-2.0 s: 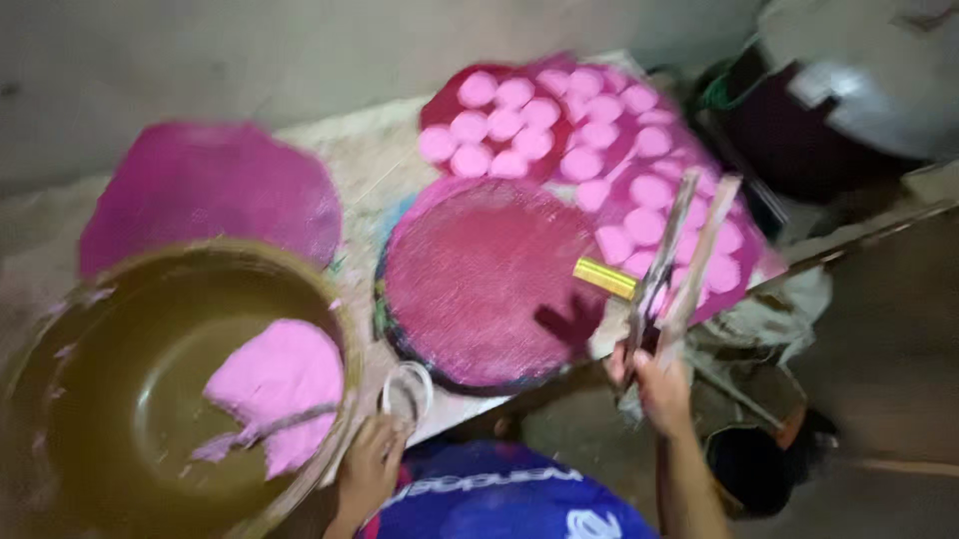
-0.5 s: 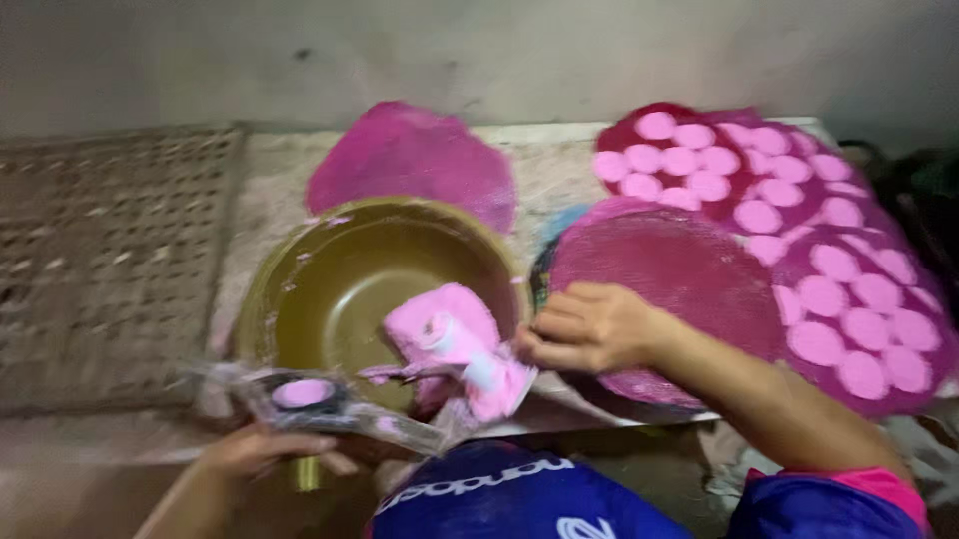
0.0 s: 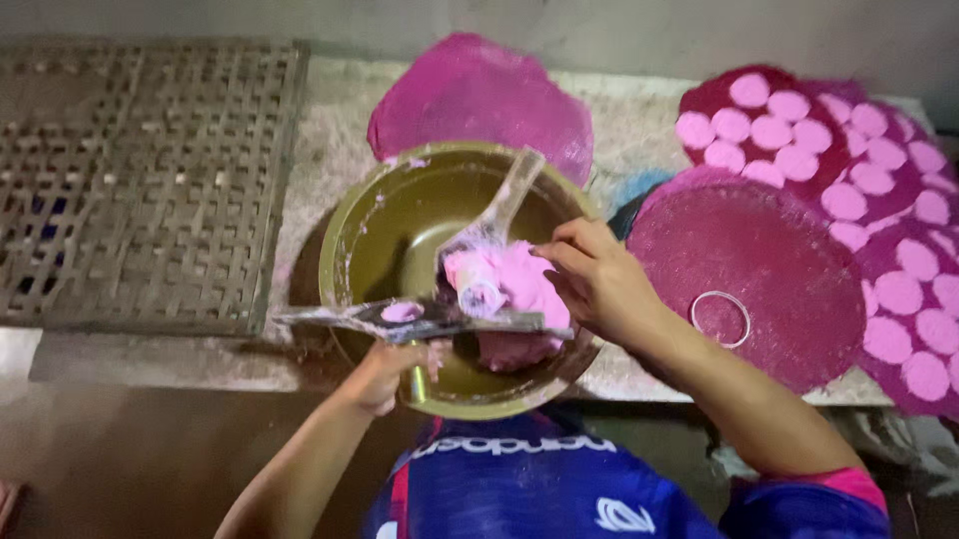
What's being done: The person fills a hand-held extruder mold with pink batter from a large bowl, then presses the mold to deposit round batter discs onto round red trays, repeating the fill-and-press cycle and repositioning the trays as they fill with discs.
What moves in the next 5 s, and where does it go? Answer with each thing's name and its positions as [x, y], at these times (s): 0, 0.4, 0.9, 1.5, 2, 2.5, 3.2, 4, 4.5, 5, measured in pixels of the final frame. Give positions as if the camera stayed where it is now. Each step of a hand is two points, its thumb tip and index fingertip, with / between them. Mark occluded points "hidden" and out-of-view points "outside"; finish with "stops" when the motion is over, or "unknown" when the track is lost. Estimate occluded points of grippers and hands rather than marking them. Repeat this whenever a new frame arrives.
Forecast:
wooden extruder press with brass cylinder: [412, 311] [374, 308] [340, 299] [402, 252] [405, 251] [430, 249] [408, 241] [393, 252] [386, 235] [350, 230]
batter-coated knife: [472, 307] [472, 290] [561, 272] [489, 242] [554, 217] [508, 201] [500, 212] [433, 249] [443, 216] [461, 228]
left hand: [431, 355]/[440, 339] [392, 348]/[402, 325] [357, 343]/[371, 323] [431, 288]/[438, 274] [425, 284]/[419, 262] [466, 281]/[398, 194] [442, 260]/[407, 193] [417, 242]/[405, 209] [417, 241]/[411, 230] [378, 232]/[358, 205]
right hand: [544, 288]/[532, 262] [497, 331]/[492, 321] [591, 284]/[570, 264] [508, 282]/[506, 248] [597, 262]/[579, 246] [557, 266]/[541, 216] [561, 249]/[534, 211] [477, 276]/[481, 297] [479, 275]/[474, 281] [494, 283]/[490, 263]

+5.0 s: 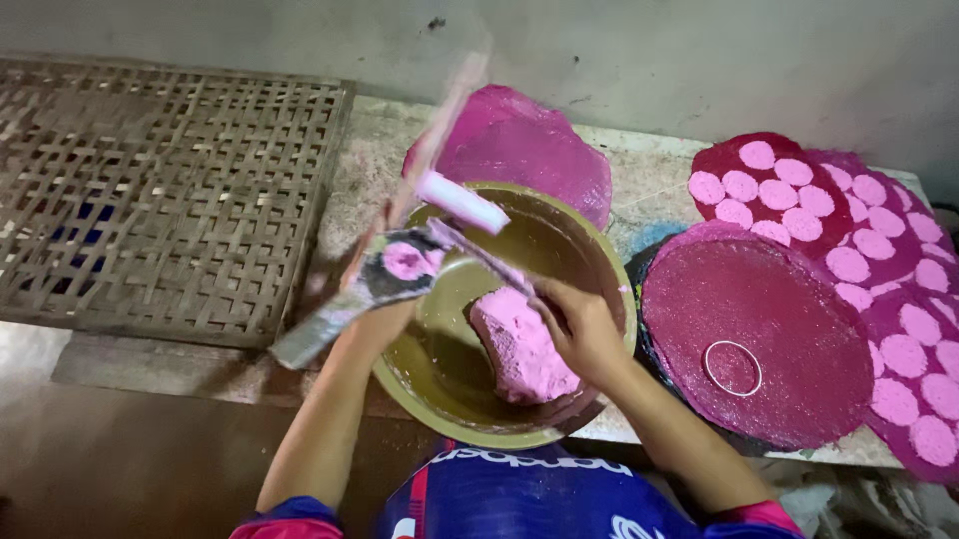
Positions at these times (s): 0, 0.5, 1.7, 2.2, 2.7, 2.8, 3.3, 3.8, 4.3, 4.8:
wooden extruder press with brass cylinder: [400, 255] [441, 256] [395, 281] [392, 279] [430, 292] [452, 306] [463, 321] [460, 309] [413, 251] [390, 232]
batter-coated knife: [491, 262] [492, 266] [477, 308] [517, 384] [546, 343] [542, 324] [508, 329] [498, 315] [467, 325] [499, 304]
left hand: [425, 258]/[409, 233] [456, 268]/[407, 199] [422, 282]/[388, 242] [417, 283]/[378, 243] [445, 311]/[413, 249] [463, 327]/[436, 256] [479, 338]/[472, 306] [468, 325]/[461, 281] [441, 271]/[401, 208] [420, 250]/[413, 244]
right hand: [531, 313]/[527, 294] [525, 311]/[519, 288] [499, 328]/[503, 315] [531, 399]/[535, 391] [595, 343]/[570, 348] [583, 323]/[563, 333] [548, 353]/[533, 331] [527, 336]/[528, 323] [515, 341]/[501, 316] [541, 339]/[528, 308]

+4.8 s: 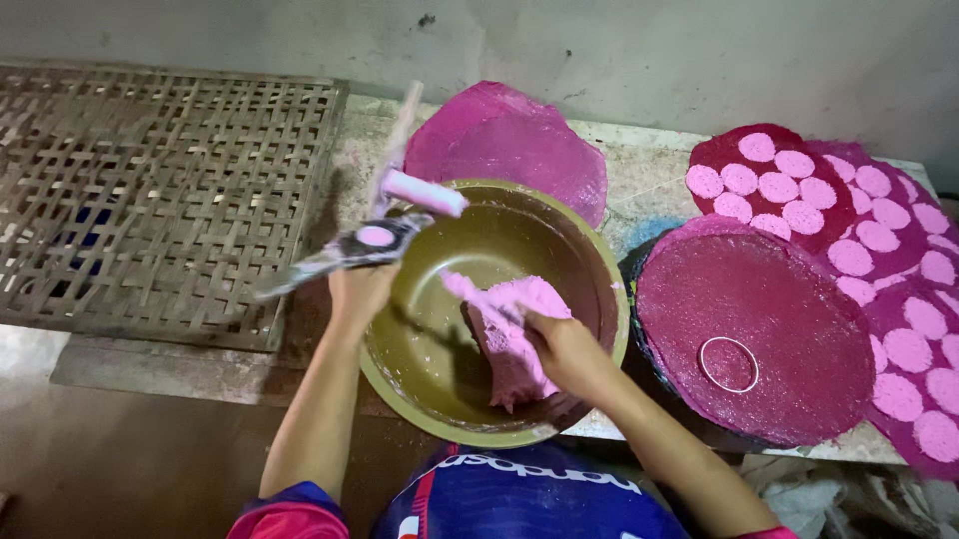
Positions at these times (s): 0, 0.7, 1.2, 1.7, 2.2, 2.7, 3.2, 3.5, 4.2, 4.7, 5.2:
wooden extruder press with brass cylinder: [375, 232] [723, 406] [914, 392] [931, 387] [880, 326] [805, 323] [824, 315] [797, 319] [819, 316] [942, 333] outside
batter-coated knife: [491, 302] [524, 319] stops
left hand: [405, 250]/[398, 243] [686, 421]/[675, 392] [893, 423]/[875, 364] [825, 317]/[862, 276] [762, 267]/[784, 240] [694, 255]/[707, 256] [726, 246]/[737, 248] [699, 247]/[714, 250] [717, 244]/[737, 245] [770, 381]/[780, 367] [772, 387]/[772, 379]
right hand: [528, 338]/[515, 307] [858, 423]/[869, 376] outside outside/[908, 444] [940, 343]/[891, 390] [865, 338]/[865, 400] [875, 335]/[877, 378] [846, 338]/[842, 382] [857, 338]/[857, 379] outside/[915, 358] outside/[939, 384]

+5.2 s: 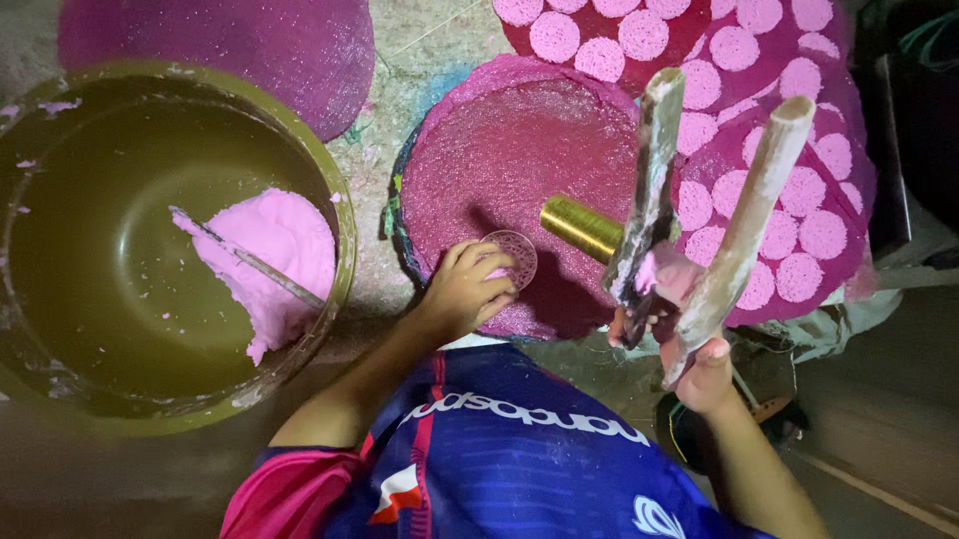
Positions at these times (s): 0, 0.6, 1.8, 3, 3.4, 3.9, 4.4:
wooden extruder press with brass cylinder: [670, 269] [670, 266] [665, 263] [580, 239] [514, 225] [484, 211] [474, 188]
small white ring mold: [505, 260] [506, 262] [462, 210] [480, 232] stops
left hand: [508, 300]/[508, 291] [506, 302]/[494, 210] [453, 245]/[456, 236] [468, 268]/[471, 242] [353, 129]/[406, 139] [344, 138]/[375, 156] [334, 104]/[366, 129]
right hand: [726, 351]/[644, 290] [725, 352]/[640, 295] [715, 343]/[630, 291] [637, 305]/[578, 293] [575, 233]/[573, 292] [518, 218]/[548, 264] [507, 210]/[527, 216]

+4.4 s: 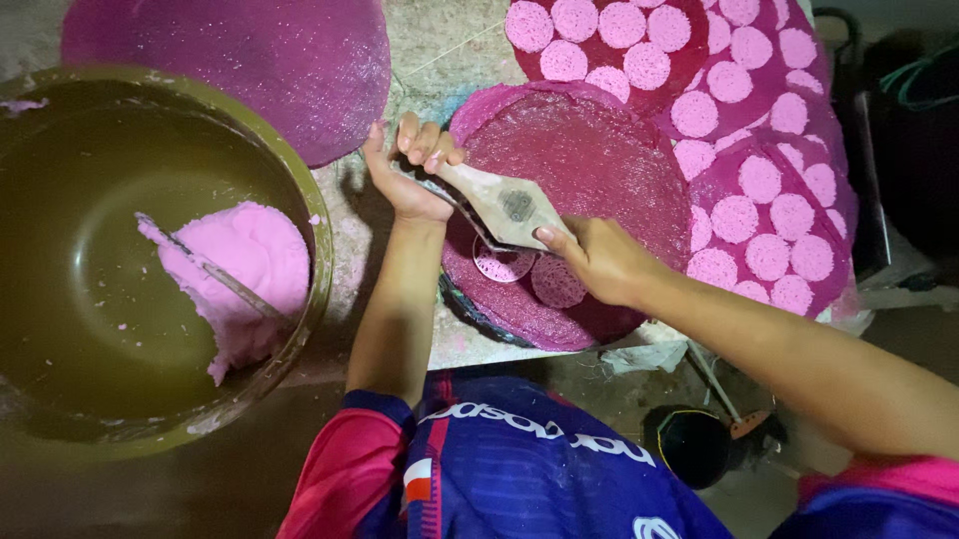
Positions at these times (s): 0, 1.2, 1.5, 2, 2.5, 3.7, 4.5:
wooden extruder press with brass cylinder: [506, 210] [595, 195] [675, 226] [718, 250] [731, 263] [743, 253] [666, 510]
small white ring mold: [503, 255] [503, 255] [510, 252] [515, 251] [514, 253] [503, 212] [494, 175]
left hand: [372, 123]/[402, 149] [500, 265]/[498, 203] [510, 291]/[511, 212] [538, 281]/[547, 254] [511, 289]/[544, 265] [531, 266]/[512, 167] [575, 493]/[598, 470]
right hand: [542, 232]/[554, 237] [661, 256]/[610, 253] [724, 288]/[656, 283] [753, 312]/[687, 315] [765, 316]/[693, 306] [762, 319]/[698, 305] outside/[765, 504]

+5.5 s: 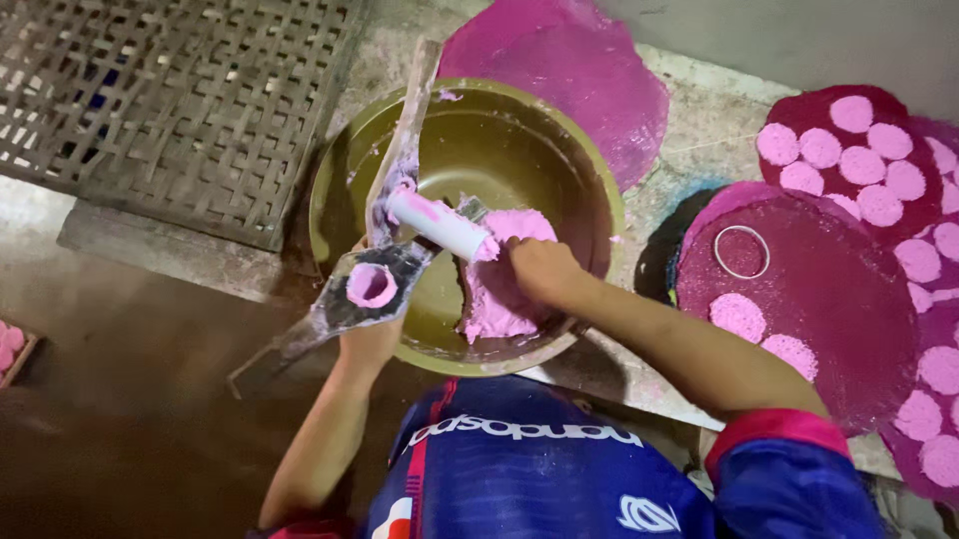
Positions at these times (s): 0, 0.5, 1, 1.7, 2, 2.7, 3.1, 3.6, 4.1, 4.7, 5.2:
wooden extruder press with brass cylinder: [382, 262] [370, 259] [379, 251] [429, 248] [462, 251] [460, 262] [414, 199] [407, 182] [533, 284] [507, 341] [777, 340]
batter-coated knife: [502, 244] [507, 284] [531, 338] [527, 263] [516, 261] [502, 267] [464, 234] [470, 247] hidden hidden [507, 295]
left hand: [408, 272]/[410, 258] [406, 257]/[386, 236] [412, 250]/[380, 216] [449, 271]/[455, 259] [481, 281]/[482, 253] [466, 269]/[459, 234] [439, 210]/[402, 157] [426, 195]/[382, 139] [508, 328]/[538, 296] [534, 395]/[556, 325] [732, 350]/[738, 260]
right hand: [510, 264]/[518, 246] [532, 297]/[527, 284] [583, 345]/[568, 337] [599, 292]/[587, 273] [566, 280]/[546, 258] [546, 287]/[544, 267] [518, 274]/[493, 228] [519, 282]/[505, 254] [661, 231]/[593, 146] [569, 388]/[564, 339] [865, 479]/[785, 379]

